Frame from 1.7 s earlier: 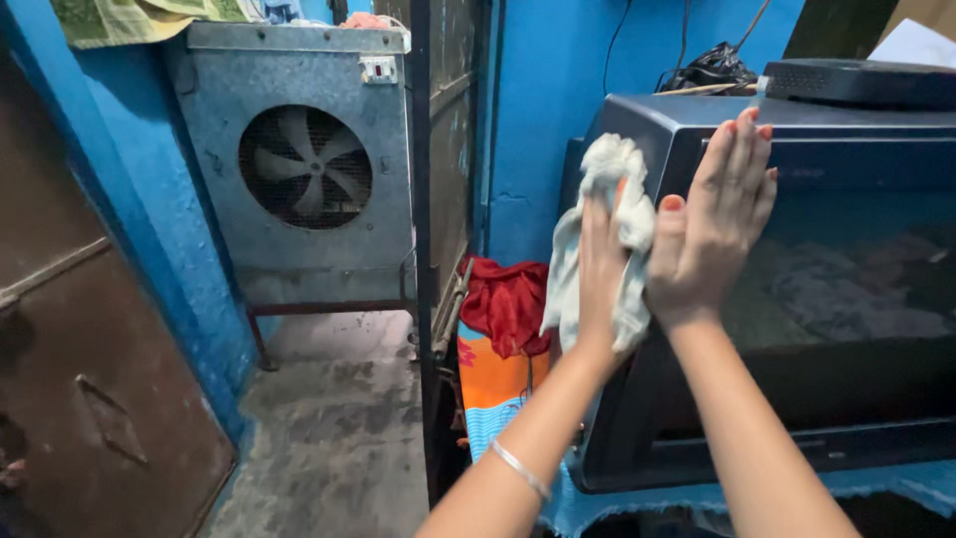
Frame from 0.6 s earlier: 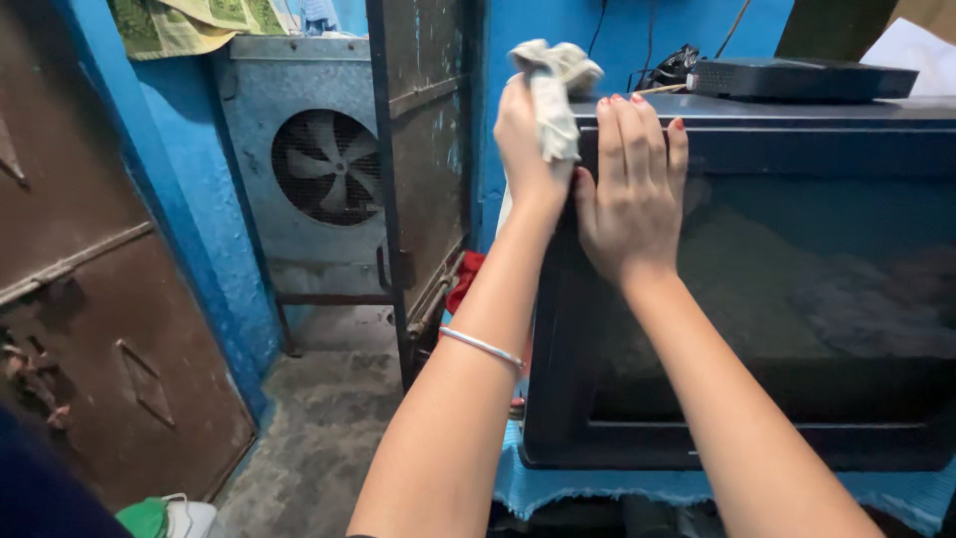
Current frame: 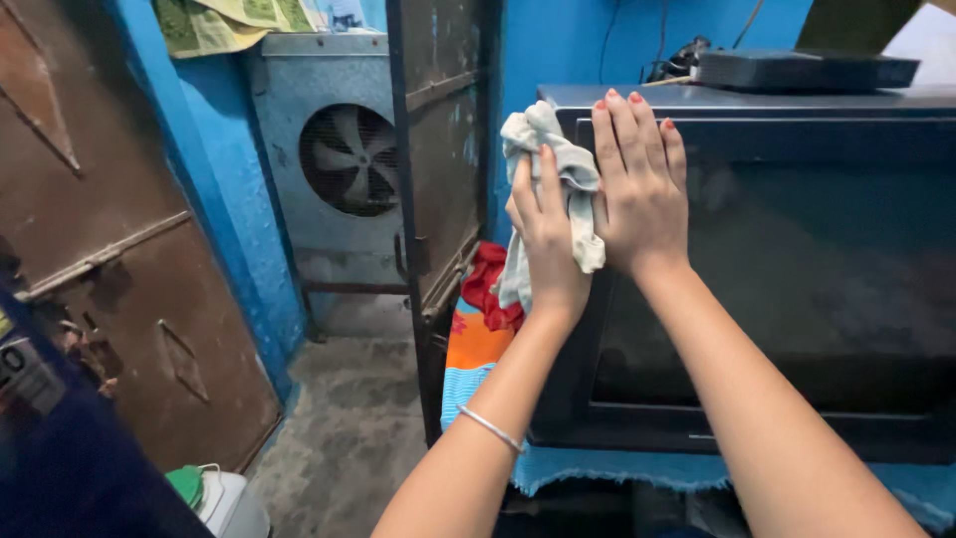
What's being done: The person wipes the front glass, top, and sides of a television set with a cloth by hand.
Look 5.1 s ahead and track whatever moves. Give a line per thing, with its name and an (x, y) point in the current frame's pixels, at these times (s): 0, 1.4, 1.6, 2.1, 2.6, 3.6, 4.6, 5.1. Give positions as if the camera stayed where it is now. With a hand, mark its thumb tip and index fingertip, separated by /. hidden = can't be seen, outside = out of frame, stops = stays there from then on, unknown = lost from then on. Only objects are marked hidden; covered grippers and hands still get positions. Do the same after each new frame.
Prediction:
pale grey cleaning cloth: (550, 187) (779, 258) (835, 262) (826, 276) (743, 323) (786, 417) (815, 453) (849, 445)
left hand: (586, 206)/(543, 153) (726, 238)/(743, 164) (712, 243)/(732, 175) (695, 272)/(716, 218) (645, 313)/(673, 267) (715, 419)/(745, 390) (779, 437)/(816, 410) (821, 424)/(859, 398)
right hand: (597, 180)/(603, 106) (787, 249)/(782, 206) (849, 258)/(860, 198) (825, 278)/(830, 256) (754, 313)/(783, 297) (800, 421)/(787, 410) (840, 444)/(851, 449) (894, 432)/(871, 402)

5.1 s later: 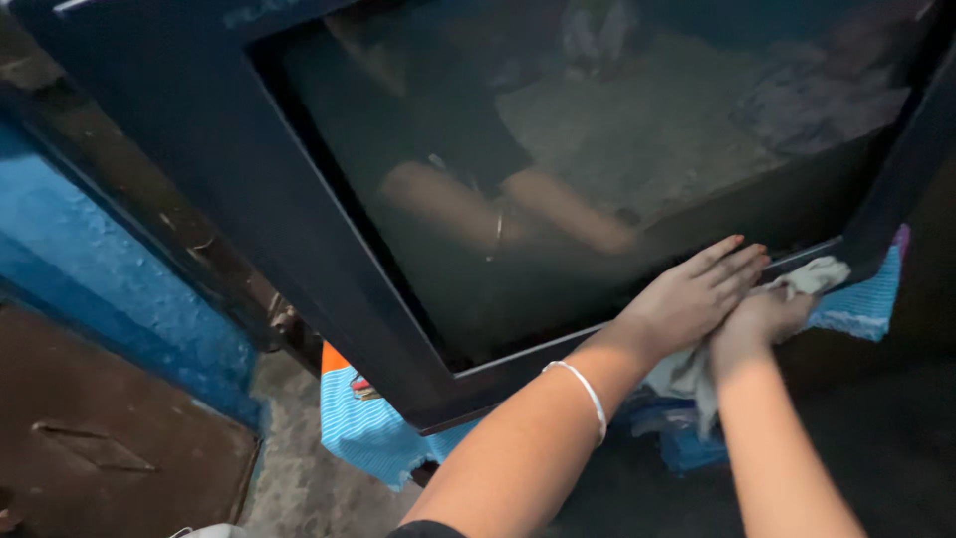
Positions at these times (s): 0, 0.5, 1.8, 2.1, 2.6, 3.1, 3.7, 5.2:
pale grey cleaning cloth: (762, 306) (774, 310) (633, 320) (609, 339) (607, 359) (456, 396) (476, 233) outside
left hand: (720, 306)/(756, 261) (768, 290)/(808, 243) (584, 327)/(631, 283) (507, 356)/(548, 315) (487, 389)/(532, 354) (435, 370)/(473, 316) (358, 180)/(352, 55) outside
right hand: (804, 280)/(778, 249) (770, 288)/(789, 269) (615, 329)/(657, 316) (625, 307)/(657, 293) (629, 327)/(657, 321) (428, 397)/(463, 366) (483, 231)/(515, 157) outside

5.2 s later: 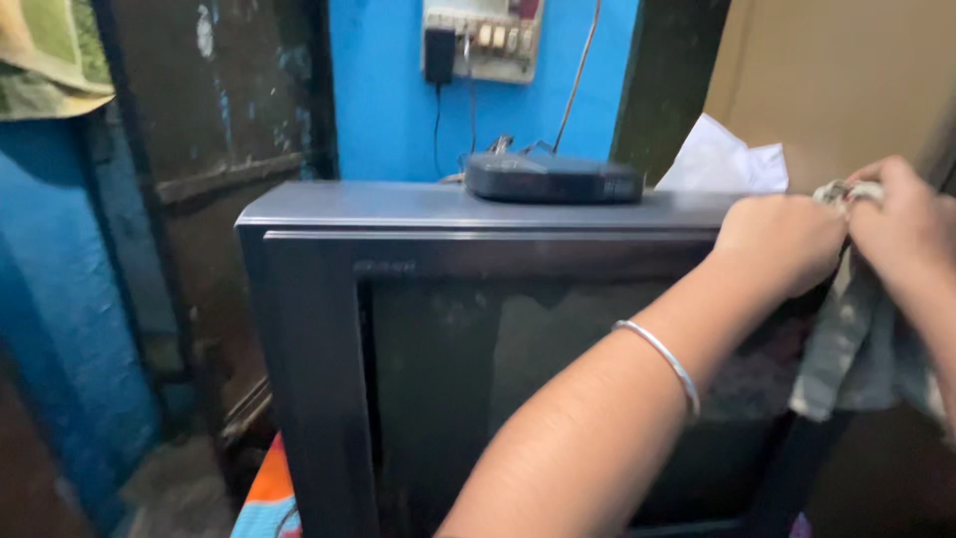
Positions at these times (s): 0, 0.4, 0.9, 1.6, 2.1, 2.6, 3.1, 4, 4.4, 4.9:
pale grey cleaning cloth: (859, 299) (884, 307) (867, 280) (863, 254) (882, 196) (922, 272) (915, 229) (851, 336) (874, 274) (863, 293)
left hand: (819, 239)/(815, 244) (841, 219)/(830, 212) (821, 211)/(810, 217) (812, 224)/(809, 212) (842, 215)/(828, 221) (873, 225)/(827, 232) (853, 236)/(799, 211) (788, 289)/(840, 230) (791, 294)/(836, 240) (801, 315)/(848, 259)
right hand: (862, 194)/(866, 189) (857, 192)/(856, 182) (828, 207)/(834, 190) (818, 204)/(830, 183) (878, 227)/(906, 199) (884, 299)/(934, 281) (927, 228)/(936, 205) (838, 353)/(894, 337) (867, 282)/(934, 250) (834, 318)/(889, 290)

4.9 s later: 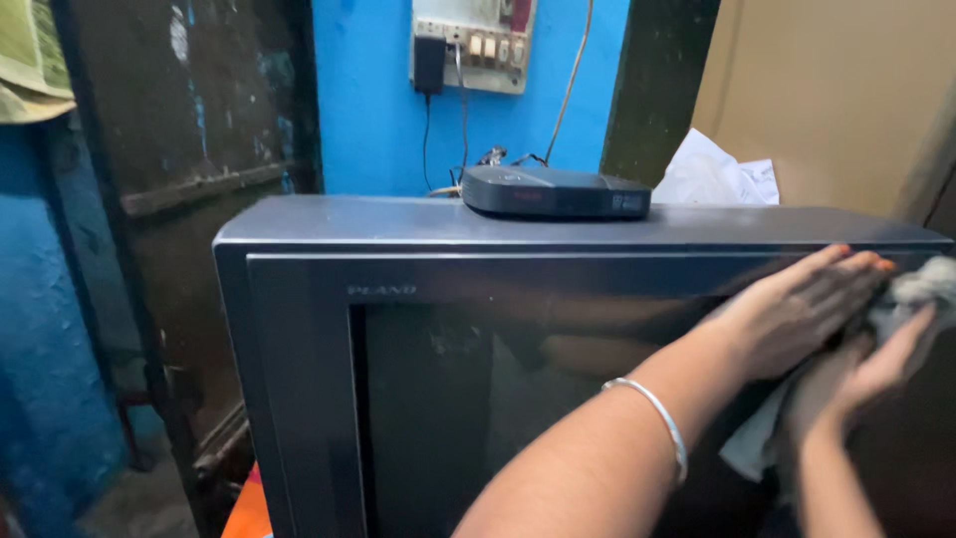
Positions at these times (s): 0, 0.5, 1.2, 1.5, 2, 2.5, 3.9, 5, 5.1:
pale grey cleaning cloth: (889, 314) (855, 385) (879, 355) (844, 446) (885, 381) (869, 406) (837, 291) (818, 235) (806, 228)
left hand: (828, 338)/(878, 279) (825, 342)/(882, 289) (850, 354)/(909, 305) (828, 367)/(898, 314) (847, 387)/(903, 336) (841, 421)/(880, 371) (749, 219)/(735, 225) (819, 250)/(763, 238) (803, 251)/(765, 241)
right hand: (859, 340)/(918, 311) (836, 389)/(904, 364) (846, 364)/(915, 335) (827, 439)/(888, 422) (860, 390)/(916, 367) (843, 413)/(894, 394) (816, 212)/(794, 180) (865, 249)/(859, 237) (849, 270)/(842, 240)

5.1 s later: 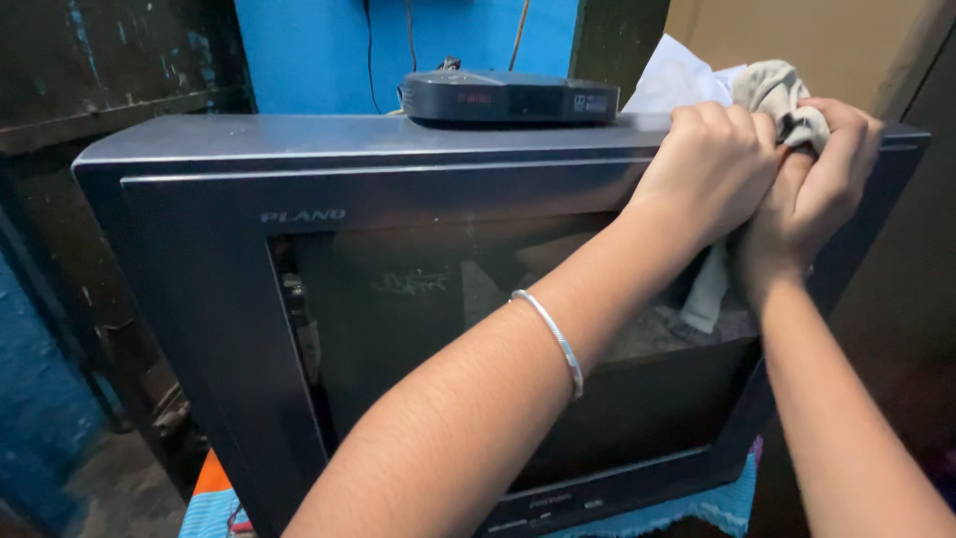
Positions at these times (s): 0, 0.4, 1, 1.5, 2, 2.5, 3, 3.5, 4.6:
pale grey cleaning cloth: (774, 127) (799, 159) (847, 166) (805, 163) (803, 322) (824, 293) (805, 289) (744, 374) (726, 422)
left hand: (769, 152)/(730, 144) (783, 156)/(739, 146) (782, 155)/(737, 150) (783, 152)/(752, 151) (789, 225)/(854, 172) (771, 258)/(837, 205) (775, 262)/(834, 214) (779, 316)/(832, 259) (780, 316)/(831, 268)
right hand: (814, 170)/(810, 138) (849, 139)/(850, 125) (915, 132)/(914, 107) (858, 131)/(859, 102) (827, 302)/(857, 284) (835, 277)/(879, 261) (831, 262)/(876, 235) (813, 336)/(820, 314) (770, 400)/(798, 387)

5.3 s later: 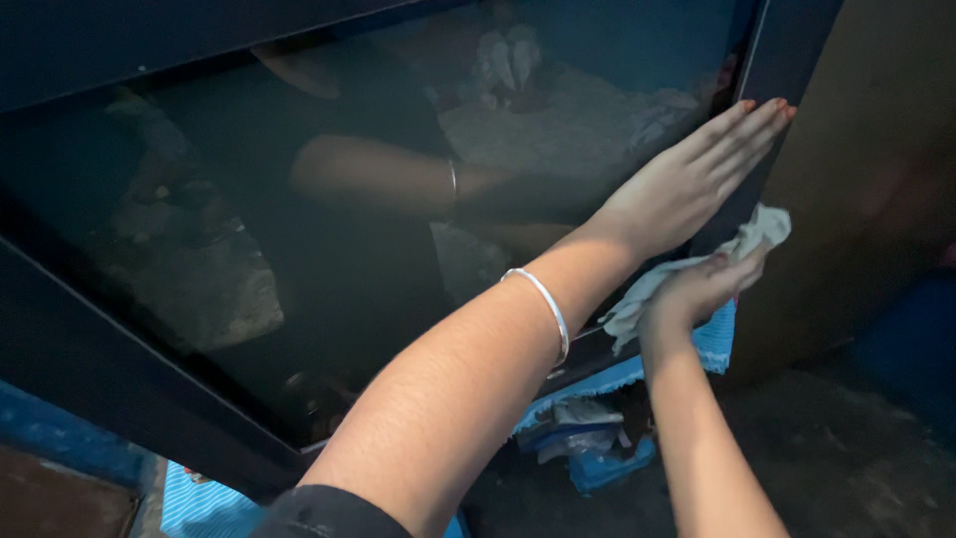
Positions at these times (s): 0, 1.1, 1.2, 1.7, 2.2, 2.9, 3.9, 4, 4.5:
pale grey cleaning cloth: (695, 272) outside (714, 14) (782, 1) outside outside outside outside (596, 70)
left hand: (719, 194)/(775, 123) outside outside outside outside outside outside outside (505, 98)/outside
right hand: (715, 260)/(758, 245) outside outside outside outside outside outside outside (565, 146)/(619, 77)

